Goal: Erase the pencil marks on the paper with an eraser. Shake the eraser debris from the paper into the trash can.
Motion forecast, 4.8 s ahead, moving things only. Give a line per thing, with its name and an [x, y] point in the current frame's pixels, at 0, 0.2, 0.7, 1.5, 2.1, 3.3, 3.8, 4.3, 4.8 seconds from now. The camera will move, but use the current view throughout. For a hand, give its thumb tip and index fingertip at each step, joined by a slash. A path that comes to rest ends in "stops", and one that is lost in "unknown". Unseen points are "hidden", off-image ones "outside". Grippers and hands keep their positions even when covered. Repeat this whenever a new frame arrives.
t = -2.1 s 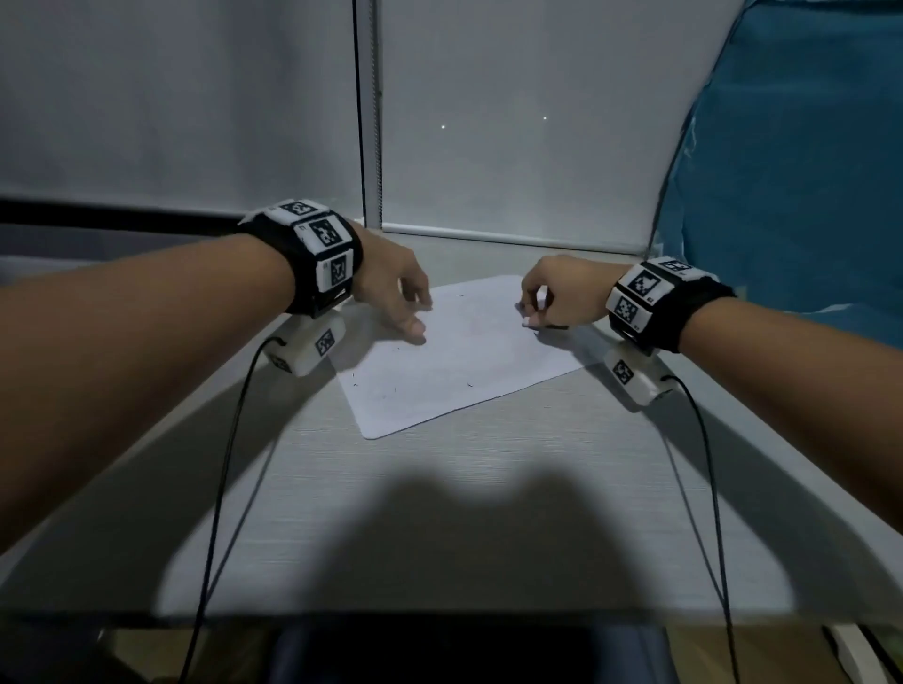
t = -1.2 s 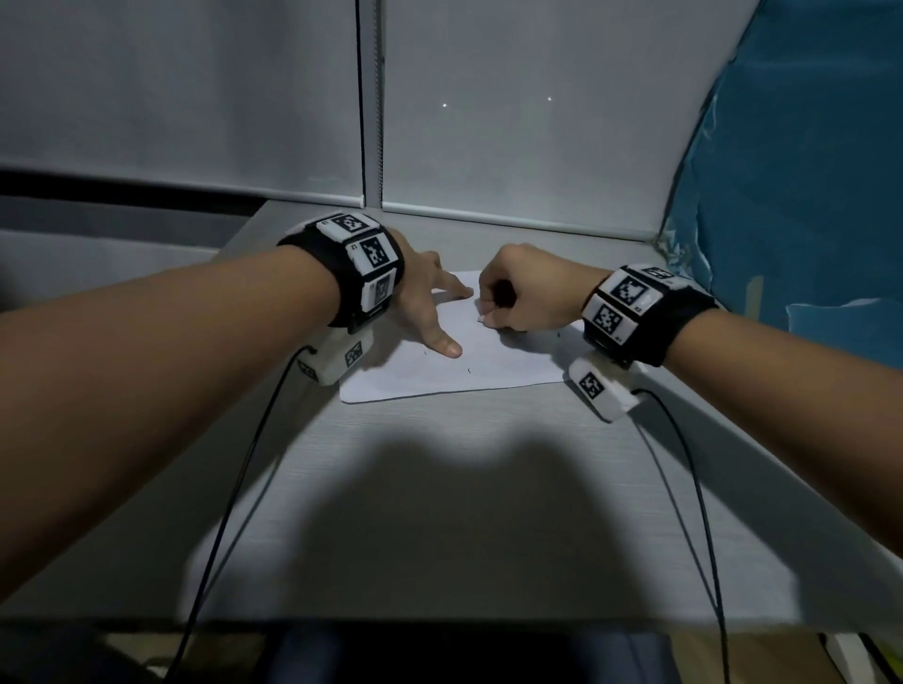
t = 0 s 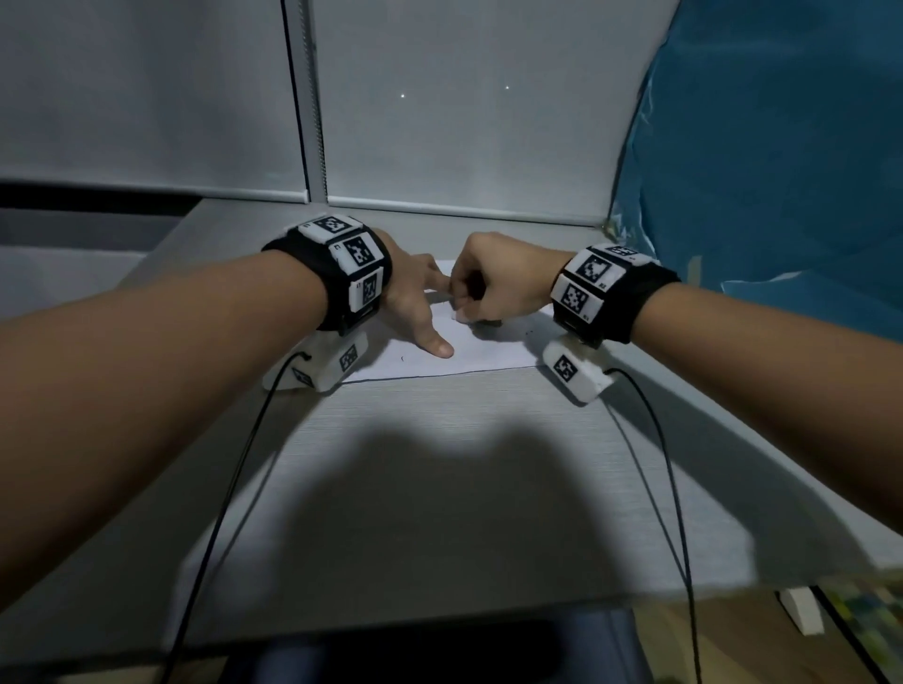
white sheet of paper: [440, 322] [449, 322] [453, 321] [441, 324] [445, 322] [441, 332] [428, 334] [424, 328] [431, 273]
small white eraser: [459, 316] [476, 292] [497, 330] [461, 338] [481, 319] hidden hidden hidden hidden
left hand: [456, 357]/[457, 291] [457, 356]/[463, 288] [450, 372]/[463, 291] [434, 385]/[460, 298] [427, 379]/[462, 289] [351, 284]/[288, 258] [302, 362]/[269, 348] [259, 319]/[243, 328] [257, 278]/[252, 293]
right hand: [462, 313]/[469, 314] [479, 293]/[490, 298] [504, 329]/[521, 330] [467, 337]/[486, 337] [486, 321]/[499, 319] [523, 322]/[563, 325] [540, 350]/[573, 343] [542, 322]/[557, 329] [571, 311]/[579, 301]

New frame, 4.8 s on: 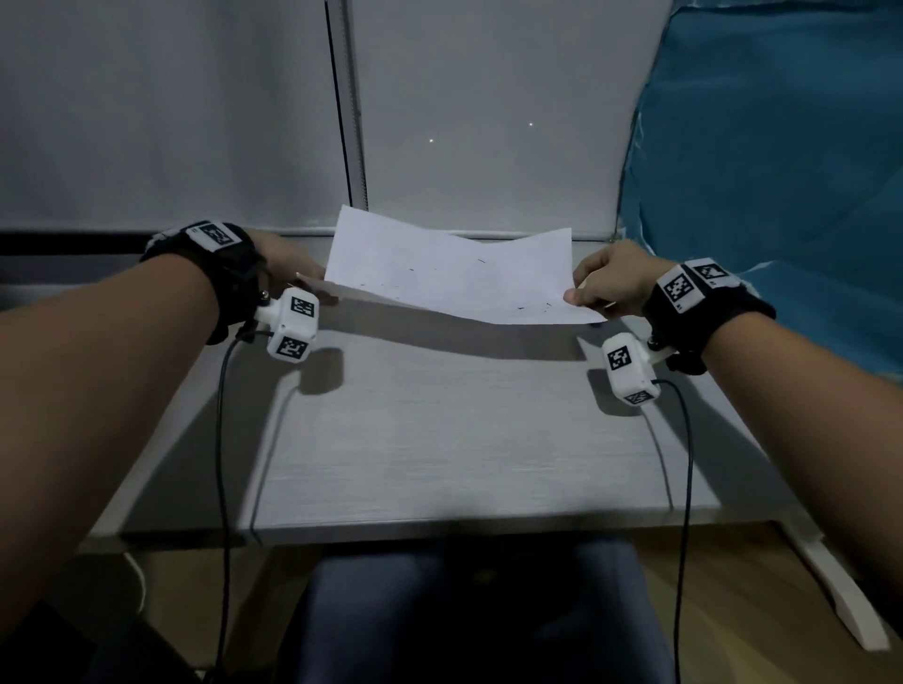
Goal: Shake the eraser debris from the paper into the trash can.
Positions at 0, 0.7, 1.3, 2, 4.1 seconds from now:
white sheet of paper: [454, 278] [698, 365] outside outside outside
left hand: [322, 288]/[318, 299] [511, 320]/[508, 333] outside outside/[882, 669] [691, 604]/[695, 593]
right hand: [572, 304]/[578, 294] outside outside outside outside

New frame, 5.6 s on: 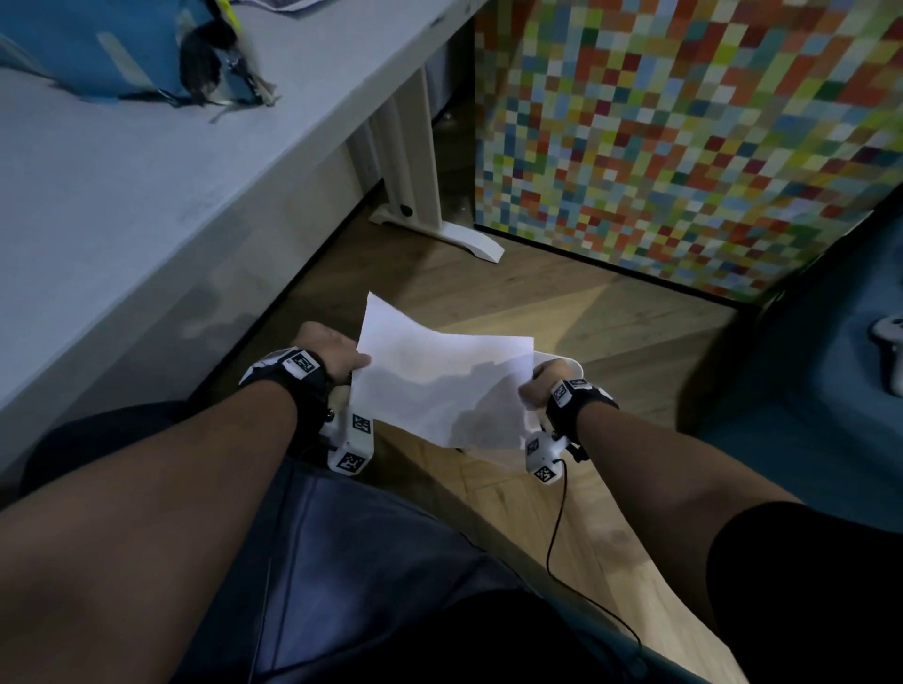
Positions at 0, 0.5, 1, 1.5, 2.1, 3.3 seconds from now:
white sheet of paper: [446, 381] [478, 337] [305, 111] outside outside outside
left hand: [367, 360]/[357, 357] [387, 317]/[368, 308] [55, 198]/[47, 177] outside outside unknown
right hand: [531, 395]/[532, 397] [554, 361]/[556, 352] [493, 148]/[487, 134] outside outside outside

